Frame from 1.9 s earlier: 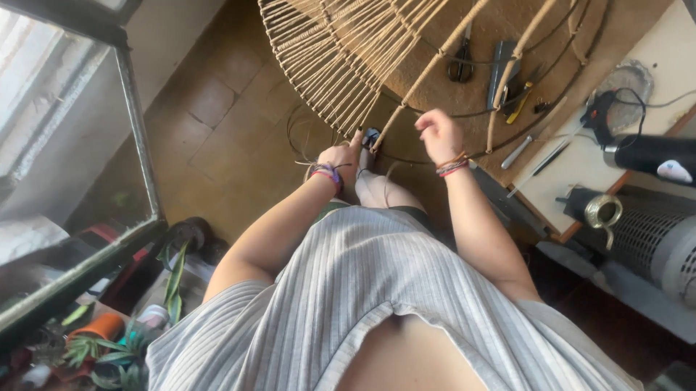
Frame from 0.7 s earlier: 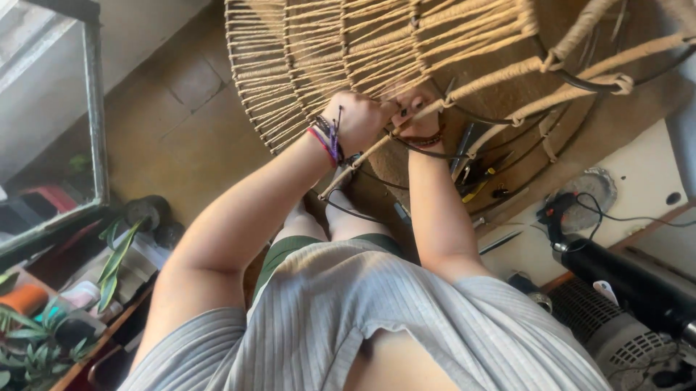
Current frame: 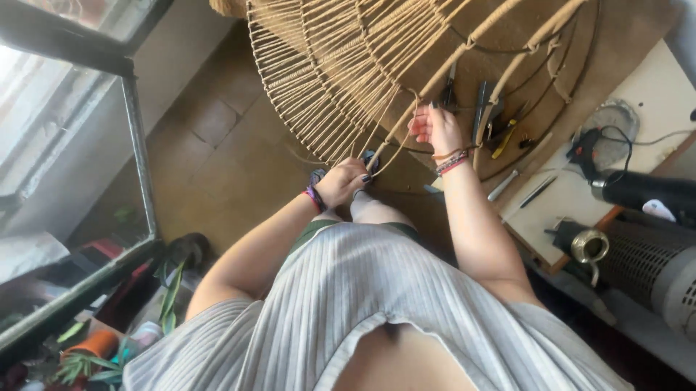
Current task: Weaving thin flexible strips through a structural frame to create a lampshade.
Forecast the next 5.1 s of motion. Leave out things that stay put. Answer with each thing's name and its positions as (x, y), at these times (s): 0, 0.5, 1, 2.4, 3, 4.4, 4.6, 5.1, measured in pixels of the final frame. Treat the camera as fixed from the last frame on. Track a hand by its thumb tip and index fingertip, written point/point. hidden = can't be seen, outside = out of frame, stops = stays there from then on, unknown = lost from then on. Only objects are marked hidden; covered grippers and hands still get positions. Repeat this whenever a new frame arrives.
long thin tan weaving strip: (400, 143) (339, 185) (341, 182) (367, 154) (357, 189) (332, 186) (331, 193) (344, 182)
left hand: (369, 176)/(367, 182) (346, 158)/(348, 160) (347, 158)/(344, 163) (344, 156)/(338, 158) (333, 170)/(329, 157) (333, 161)/(338, 156) (341, 168)/(338, 163) (341, 164)/(333, 160)
right hand: (433, 101)/(417, 108) (347, 198)/(341, 200) (357, 190)/(352, 188) (405, 123)/(394, 122) (400, 151)/(388, 141) (355, 187)/(347, 188) (354, 187)/(340, 184) (373, 166)/(363, 166)

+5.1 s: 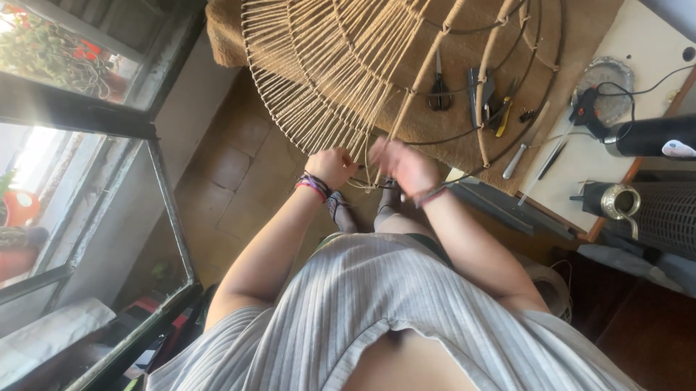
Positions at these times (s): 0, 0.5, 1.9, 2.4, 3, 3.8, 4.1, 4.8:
long thin tan weaving strip: (364, 182) (386, 147) (381, 130) (376, 143) (399, 122) (430, 40) (441, 9) (401, 72)
left hand: (358, 166)/(350, 165) (352, 168)/(345, 165) (343, 156)/(350, 140) (364, 87)/(388, 80) (373, 161)/(377, 130) (422, 49)/(424, 26) outside/(429, 4) (376, 119)/(373, 135)
right hand: (388, 160)/(378, 163) (402, 136)/(387, 137) (378, 113)/(375, 120) (416, 143)/(402, 140) (430, 74)/(427, 76) outside (428, 4)/(430, 18) (456, 44)/(464, 21)

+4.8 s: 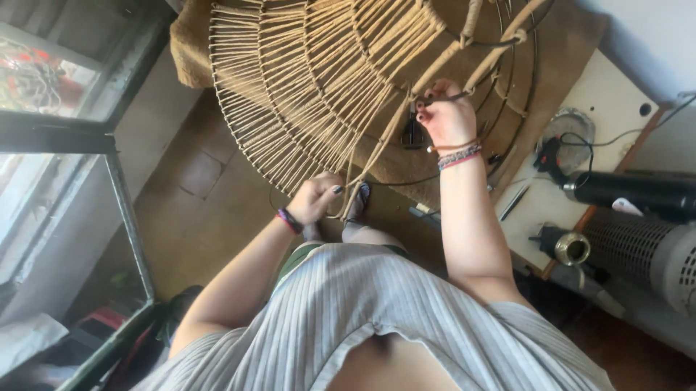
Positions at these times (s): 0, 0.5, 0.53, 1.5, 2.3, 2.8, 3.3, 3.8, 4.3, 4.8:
long thin tan weaving strip: (370, 136) (363, 233) (354, 240) (323, 224) (335, 210) (326, 229) (337, 233) (317, 218) (337, 234) (366, 218)
left hand: (341, 185)/(338, 198) (332, 184)/(332, 173) (337, 182)/(338, 172) (344, 187)/(340, 188) (338, 193)/(333, 183) (341, 190)/(337, 192) (343, 191)/(343, 199) (339, 189)/(335, 192) (340, 188)/(332, 192) (332, 190)/(325, 183)
right hand: (426, 110)/(434, 89) (377, 193)/(370, 191) (363, 205)/(361, 206) (360, 219)/(356, 217) (378, 205)/(365, 210) (354, 226)/(354, 229) (352, 252)/(358, 251) (349, 220)/(345, 225) (370, 202)/(358, 192) (394, 186)/(371, 166)

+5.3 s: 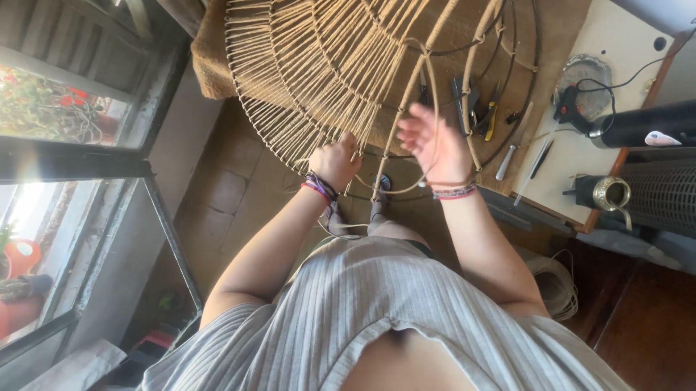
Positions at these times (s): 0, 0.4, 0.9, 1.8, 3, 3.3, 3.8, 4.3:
long thin tan weaving strip: (413, 187) (396, 152) (412, 67) (427, 23) outside outside (449, 91) (491, 140)
left hand: (362, 162)/(355, 151) (351, 149)/(366, 122) (386, 131)/(394, 89) (437, 33)/(415, 36) outside outside (403, 103)/(398, 111) (415, 90)/(420, 109)
right hand: (438, 125)/(407, 111) (410, 192)/(405, 188) (463, 30)/(444, 27) outside (446, 34)/(439, 23) (442, 38)/(433, 24) (488, 32)/(452, 43) (399, 156)/(403, 164)

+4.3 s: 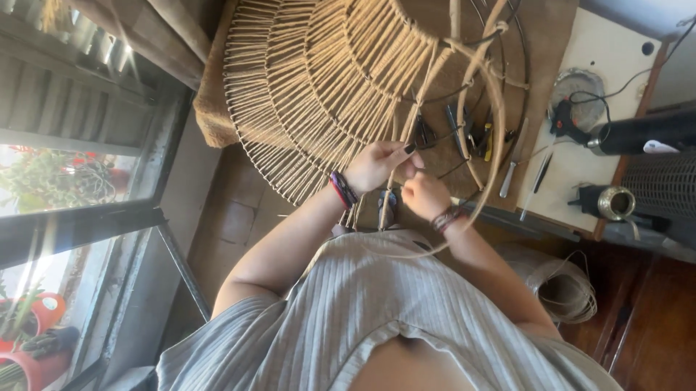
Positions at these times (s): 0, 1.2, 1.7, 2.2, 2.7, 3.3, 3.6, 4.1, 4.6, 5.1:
long thin tan weaving strip: (492, 179) (433, 146) (417, 167) (400, 179) (394, 184) (415, 156) (387, 180) (417, 176) (403, 191) (425, 181)
left hand: (413, 147)/(419, 164) (412, 143)/(418, 147) (398, 153)/(390, 162) (398, 156)/(394, 177) (396, 156)/(384, 180) (398, 158)/(384, 161) (390, 149)/(379, 163) (389, 157)/(379, 160) (394, 159)/(378, 159) (388, 145)/(386, 172)
right hand: (403, 193)/(407, 200) (394, 210)/(399, 222) (402, 198)/(400, 195) (403, 214)/(404, 220) (406, 214)/(404, 214) (473, 175)/(442, 159) (402, 190)/(403, 196) (400, 208)/(399, 206) (430, 173)/(423, 174) (397, 200)/(395, 207)

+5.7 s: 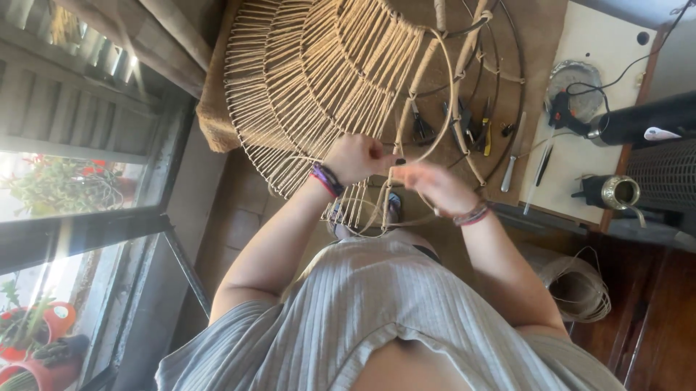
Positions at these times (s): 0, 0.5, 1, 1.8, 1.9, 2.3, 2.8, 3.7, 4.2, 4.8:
long thin tan weaving strip: (433, 147) (421, 158) (416, 187) (429, 63) (427, 56) (425, 47) (433, 16) (392, 133) (422, 146) (423, 156)
left hand: (394, 159)/(382, 162) (389, 157)/(372, 158) (389, 158)/(369, 154) (388, 129)/(404, 86) (388, 118)/(404, 74) (410, 105)/(412, 62) (427, 7)/(412, 28) (362, 157)/(359, 175) (399, 151)/(391, 162) (412, 145)/(428, 144)
right hand: (422, 183)/(398, 171) (433, 151)/(413, 145) (463, 129)/(426, 116) (449, 66)/(435, 53) (444, 62)/(426, 58) (439, 53)/(416, 26) (436, 25)/outside (443, 82)/(434, 83) (478, 92)/(442, 98) (397, 199)/(402, 201)

